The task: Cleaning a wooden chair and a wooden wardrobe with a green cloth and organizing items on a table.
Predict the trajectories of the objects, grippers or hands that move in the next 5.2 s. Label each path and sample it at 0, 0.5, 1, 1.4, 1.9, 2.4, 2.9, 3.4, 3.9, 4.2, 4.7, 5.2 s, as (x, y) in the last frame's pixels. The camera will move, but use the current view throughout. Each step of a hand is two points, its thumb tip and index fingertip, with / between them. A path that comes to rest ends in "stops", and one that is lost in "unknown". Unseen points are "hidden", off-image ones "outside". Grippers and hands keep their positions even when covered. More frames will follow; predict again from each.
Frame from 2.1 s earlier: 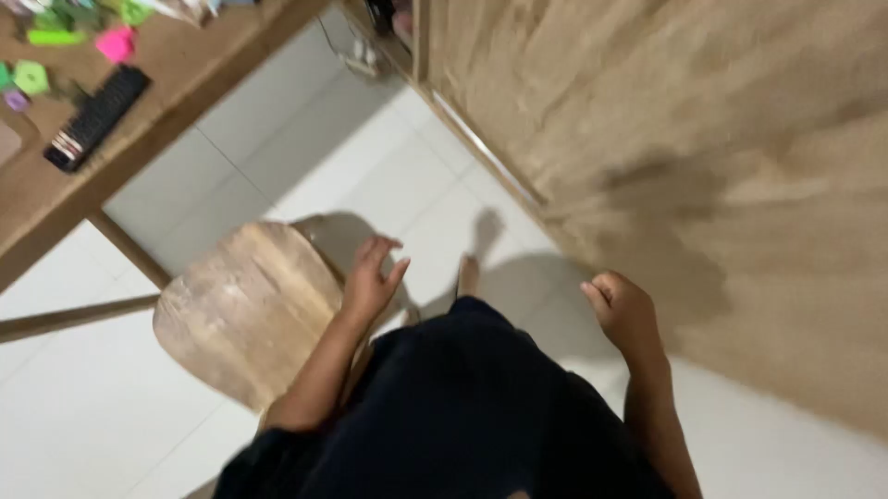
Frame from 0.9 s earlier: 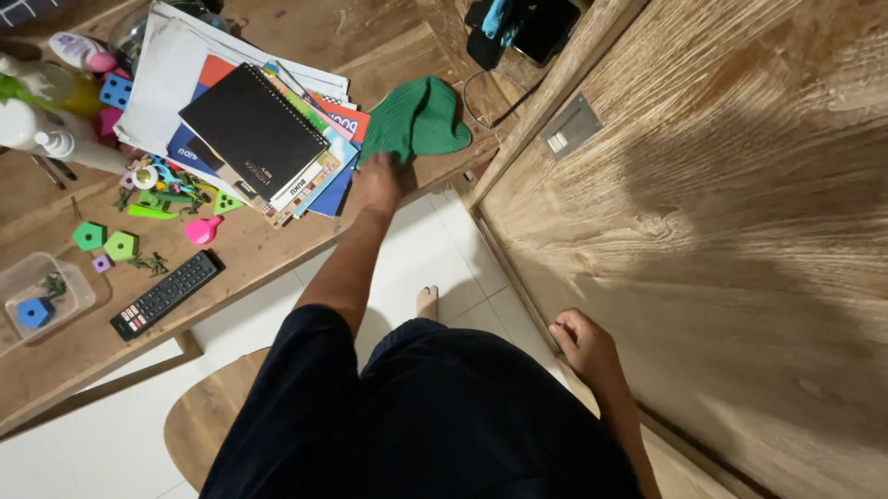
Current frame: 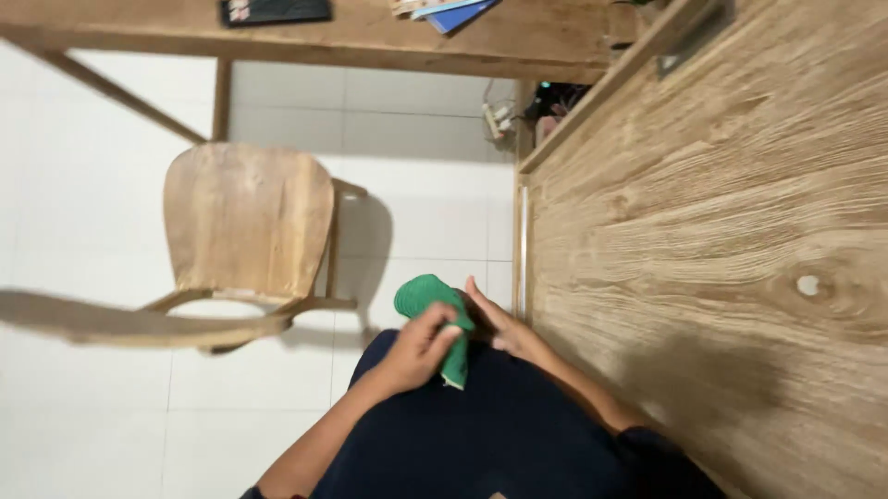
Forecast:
green cloth: (437, 316) (244, 410) (157, 345) (31, 331) (156, 325) (211, 336) (5, 292) outside (129, 316) (106, 326) (44, 338) (198, 292)
left hand: (449, 324)/(448, 317) (245, 496)/(252, 472) (39, 426)/(12, 405) (29, 344)/outside (11, 327)/(14, 289) outside/(9, 288) outside outside (23, 230)/(52, 225) (47, 223)/(76, 223) (53, 164)/(78, 167) (50, 136)/(74, 139)
right hand: (474, 277)/(440, 288) (322, 348)/(302, 347) (192, 346)/(192, 324) (26, 326)/(60, 300) (133, 308)/(165, 309) (179, 314)/(216, 316) (60, 309)/(63, 313) (30, 299)/(52, 304) (140, 324)/(175, 348) (122, 343)/(147, 339) (83, 341)/(103, 341) (205, 315)/(235, 313)

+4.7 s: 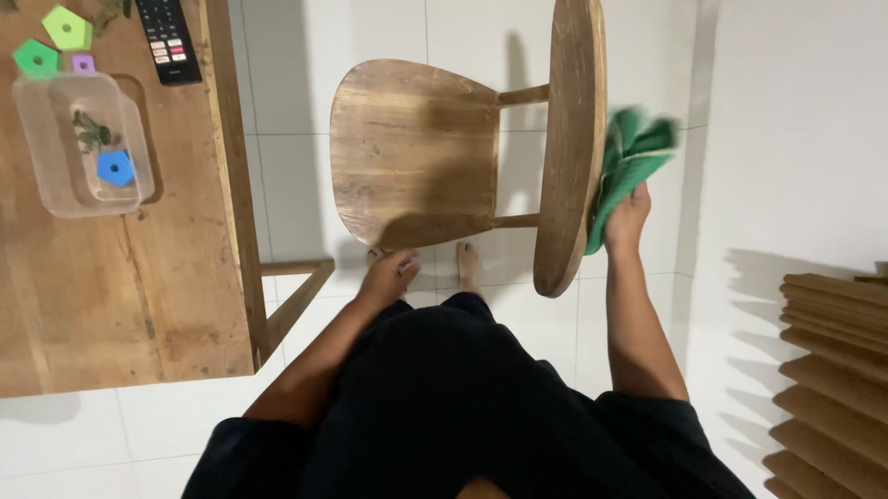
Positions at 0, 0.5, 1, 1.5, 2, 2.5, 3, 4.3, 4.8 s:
green cloth: (629, 164) (565, 69) (559, 182) (557, 191) (584, 34) (590, 175) (586, 20) (553, 56) (543, 157)
left hand: (417, 267)/(415, 253) (389, 273)/(385, 261) (449, 271)/(443, 259) (543, 264)/(522, 236) (590, 231)/(569, 204) (610, 222)/(584, 204) (595, 218)/(567, 213) (541, 246)/(531, 250) (509, 293)/(489, 295)
right hand: (607, 179)/(602, 173) (568, 95)/(566, 65) (571, 198)/(567, 188) (570, 216)/(568, 187) (579, 31)/(556, 45) (596, 164)/(580, 166) (581, 37)/(564, 47) (562, 120)/(564, 109) (556, 187)/(554, 176)

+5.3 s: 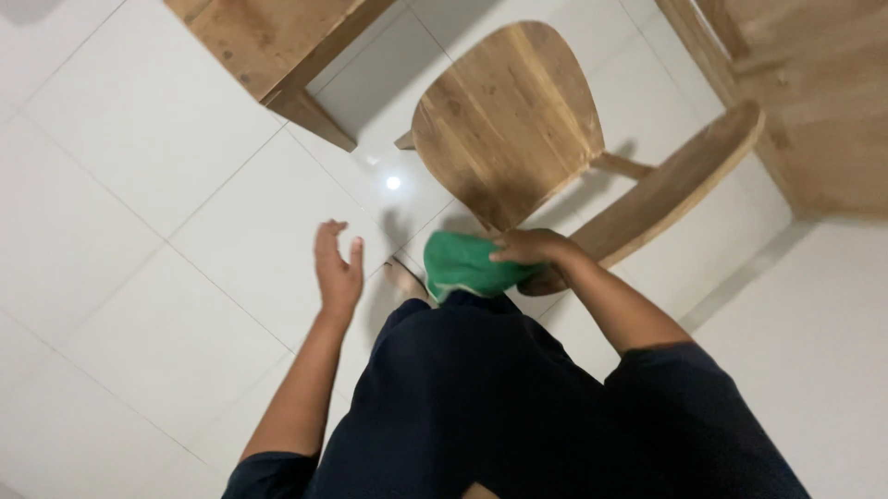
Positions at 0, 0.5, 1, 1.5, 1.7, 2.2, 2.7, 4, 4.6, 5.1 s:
green cloth: (472, 265) (582, 112) (519, 182) (548, 90) (504, 44) (541, 187) (527, 201) (513, 183) (554, 171) (499, 156)
left hand: (360, 243)/(346, 229) (361, 85)/(347, 53) (427, 140)/(428, 109) (438, 148)/(439, 106) (435, 152)/(437, 111) (433, 155)/(433, 113) (433, 156)/(435, 114) (423, 117)/(410, 89) (430, 131)/(423, 101) (450, 135)/(446, 105)
right hand: (493, 260)/(486, 251) (581, 132)/(586, 133) (499, 194)/(523, 207) (539, 84)/(566, 98) (501, 56)/(520, 33) (543, 185)/(563, 195) (532, 198)/(549, 208) (510, 190)/(525, 187) (559, 171)/(579, 178) (513, 176)/(523, 163)

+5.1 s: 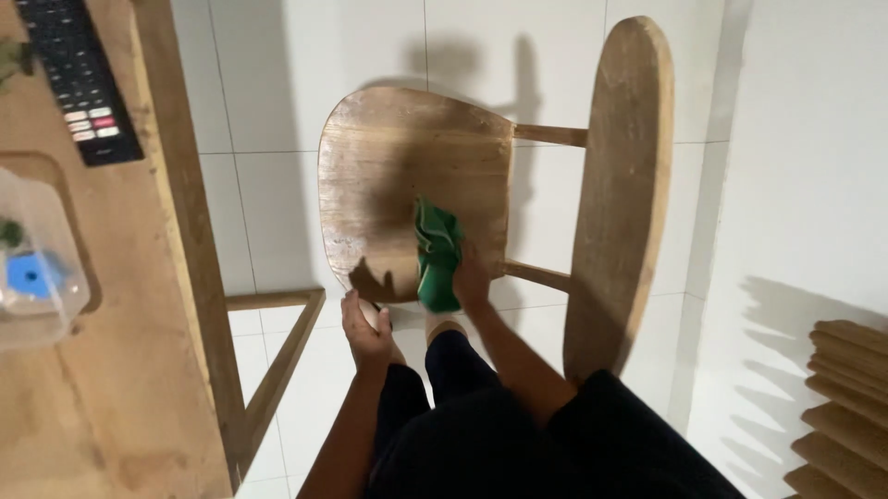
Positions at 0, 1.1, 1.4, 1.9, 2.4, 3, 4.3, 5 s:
green cloth: (437, 255) (580, 352) (590, 322) (223, 422) (64, 489) outside outside outside
left hand: (385, 311)/(354, 290) (327, 449)/(306, 428) (285, 498)/(264, 484) outside outside outside outside outside
right hand: (465, 259)/(462, 238) (590, 324)/(580, 310) (611, 295)/(600, 279) (236, 396)/(198, 377) outside/(20, 493) outside outside outside/(130, 496)

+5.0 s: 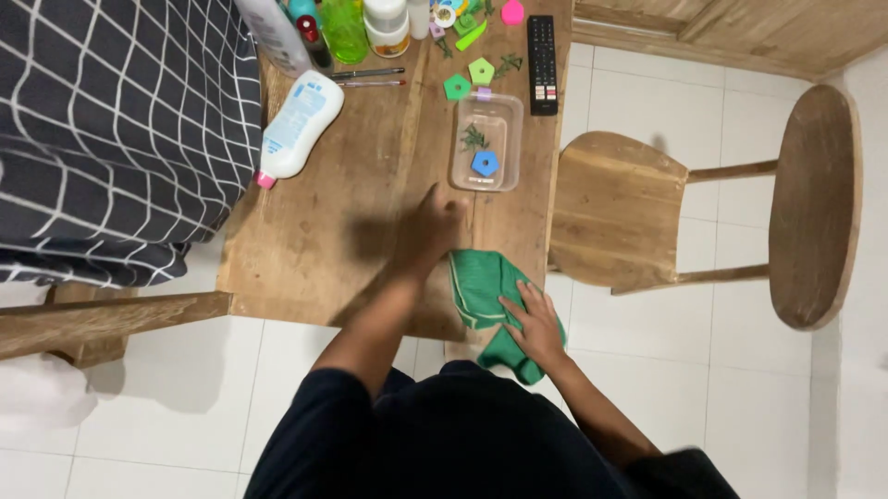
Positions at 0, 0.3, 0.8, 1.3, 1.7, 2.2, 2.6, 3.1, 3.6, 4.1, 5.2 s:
green cloth: (499, 308) (490, 290) (478, 223) (510, 225) (464, 213) (397, 174) (305, 145) (361, 235) (424, 275) (519, 255) (741, 451)
clear plastic container with toys: (487, 143) (484, 142) (449, 120) (474, 79) stops
white bottle with pink cap: (300, 126) (300, 126) (300, 126) (300, 126) (297, 115) (267, 178) (251, 294) (230, 244) (289, 149) (291, 137) (441, 229)
left hand: (458, 203)/(440, 187) (459, 170)/(456, 162) (412, 145)/(409, 126) (422, 101)/(411, 90) (302, 154)/(261, 114) (281, 220)/(252, 193) (258, 337)/(237, 317) (244, 290)/(224, 256) (295, 174)/(282, 160) (294, 170)/(271, 152) (675, 330)/(665, 290)
right hand: (505, 327)/(501, 300) (504, 325)/(499, 295) (457, 210)/(459, 182) (505, 229)/(515, 205) (455, 217)/(462, 191) (388, 180)/(393, 153) (286, 148)/(281, 118) (339, 247)/(331, 219) (411, 281)/(410, 249) (507, 250)/(535, 231) (770, 462)/(755, 447)

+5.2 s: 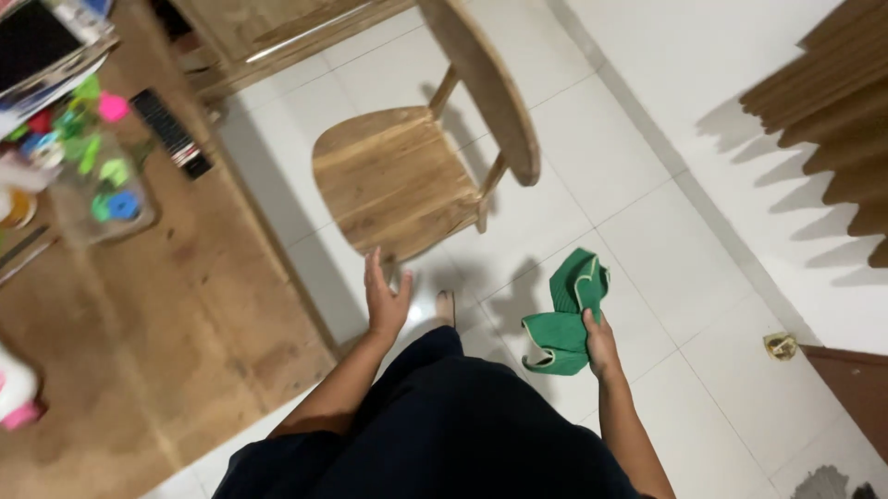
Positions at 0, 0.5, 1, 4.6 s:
green cloth: (569, 313) (672, 276) (716, 84) outside
left hand: (410, 272)/(377, 247) (537, 95)/(517, 66) (536, 93)/(516, 65) unknown
right hand: (587, 307)/(581, 300) (697, 277)/(681, 276) (746, 64)/(727, 72) outside

